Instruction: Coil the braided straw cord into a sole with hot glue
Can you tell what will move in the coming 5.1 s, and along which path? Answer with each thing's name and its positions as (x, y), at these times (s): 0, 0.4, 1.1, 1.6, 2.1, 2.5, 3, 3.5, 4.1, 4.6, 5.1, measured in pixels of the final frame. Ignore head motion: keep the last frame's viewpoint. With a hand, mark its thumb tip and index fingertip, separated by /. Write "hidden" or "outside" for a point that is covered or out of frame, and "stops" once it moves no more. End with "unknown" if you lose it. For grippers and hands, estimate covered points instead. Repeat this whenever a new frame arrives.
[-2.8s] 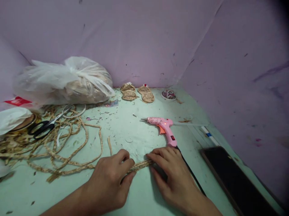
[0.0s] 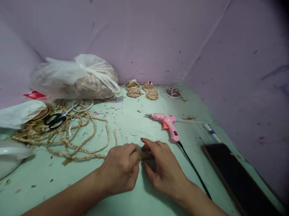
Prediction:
braided straw cord: (144, 157) (136, 159) (142, 159) (145, 158) (139, 156) (135, 159) (132, 160) (132, 159) (141, 160) (140, 161) (139, 161)
left hand: (137, 161)/(136, 165) (124, 162)/(127, 159) (123, 163)/(122, 169) (126, 156)/(130, 157) (121, 158)/(125, 158) (124, 163)/(126, 163) (122, 166)/(127, 167) (127, 164)/(131, 163) (131, 160)/(131, 163) (132, 160)/(132, 162) (132, 165)/(134, 162)
right hand: (149, 161)/(140, 141) (143, 162)/(137, 144) (169, 146)/(167, 131) (168, 158)/(163, 141) (155, 160)/(152, 144) (142, 160)/(133, 147) (141, 162)/(131, 148) (141, 162)/(132, 149) (151, 162)/(143, 141) (151, 161)/(142, 148) (150, 162)/(143, 154)

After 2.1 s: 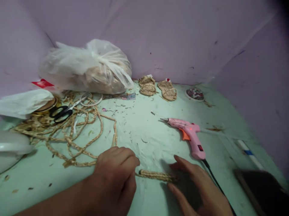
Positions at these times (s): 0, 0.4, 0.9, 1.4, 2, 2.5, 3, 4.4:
braided straw cord: (156, 176) (149, 178) (146, 179) (146, 176) (158, 180) (155, 180) (154, 180) (171, 181)
left hand: (132, 174)/(138, 174) (135, 179)/(137, 179) (134, 185)/(138, 185) (139, 182)/(144, 181) (144, 178)/(144, 181) (146, 178)/(145, 180) (146, 185)/(147, 180) (159, 184)/(161, 190)
right hand: (174, 182)/(173, 161) (159, 181)/(149, 163) (157, 182)/(147, 163) (157, 181)/(147, 164) (169, 183)/(162, 156) (169, 182)/(159, 164) (168, 183)/(160, 173) (182, 185)/(173, 162)

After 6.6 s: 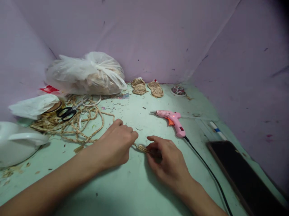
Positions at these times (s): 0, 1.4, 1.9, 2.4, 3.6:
braided straw cord: (143, 148) (178, 138) (161, 147) (154, 153) (132, 152)
left hand: (129, 142)/(129, 147) (114, 155)/(110, 161) (132, 152)/(124, 163) (146, 177)/(139, 188) (136, 150)/(130, 158)
right hand: (151, 153)/(147, 140) (178, 136)/(188, 130) (161, 145)/(169, 138) (160, 156)/(155, 141) (166, 136)/(165, 131)

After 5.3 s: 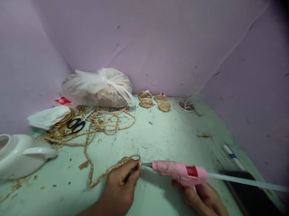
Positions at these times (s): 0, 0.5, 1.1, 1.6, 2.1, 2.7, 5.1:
braided straw cord: (138, 165) (139, 165) (140, 166) (139, 174) (140, 173) stops
pink hot glue gun: hidden hidden (179, 170) (179, 169) (179, 168) (171, 166) hidden
left hand: (136, 170)/(139, 175) (136, 170)/(139, 175) (138, 171)/(140, 175) (140, 168)/(135, 161) (132, 179)/(136, 186) (127, 153)/(128, 157) (128, 154)/(128, 156)

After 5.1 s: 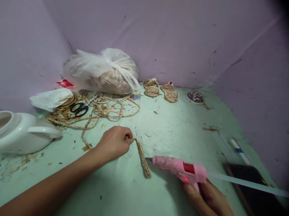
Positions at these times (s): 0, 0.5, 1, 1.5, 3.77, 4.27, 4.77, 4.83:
pink hot glue gun: hidden hidden hidden (175, 157) hidden (190, 185) (190, 191) (191, 193)

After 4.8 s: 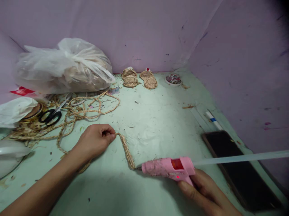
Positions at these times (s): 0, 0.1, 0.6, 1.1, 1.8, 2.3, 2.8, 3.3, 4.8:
braided straw cord: (127, 152) (128, 152) (129, 151) (130, 151) (127, 152) (128, 151) (131, 154) (113, 159) (112, 154)
pink hot glue gun: (171, 169) (171, 170) (161, 106) (156, 107) stops
left hand: (114, 135)/(113, 138) (114, 135)/(113, 138) (114, 136)/(114, 139) (114, 136)/(114, 138) (112, 135)/(111, 132) (113, 170)/(117, 176) (117, 175)/(120, 182) (112, 144)/(114, 143) (113, 139)/(112, 142)
right hand: (179, 181)/(170, 166) (181, 180)/(171, 169) (163, 108)/(162, 120) (159, 118)/(161, 117) unknown

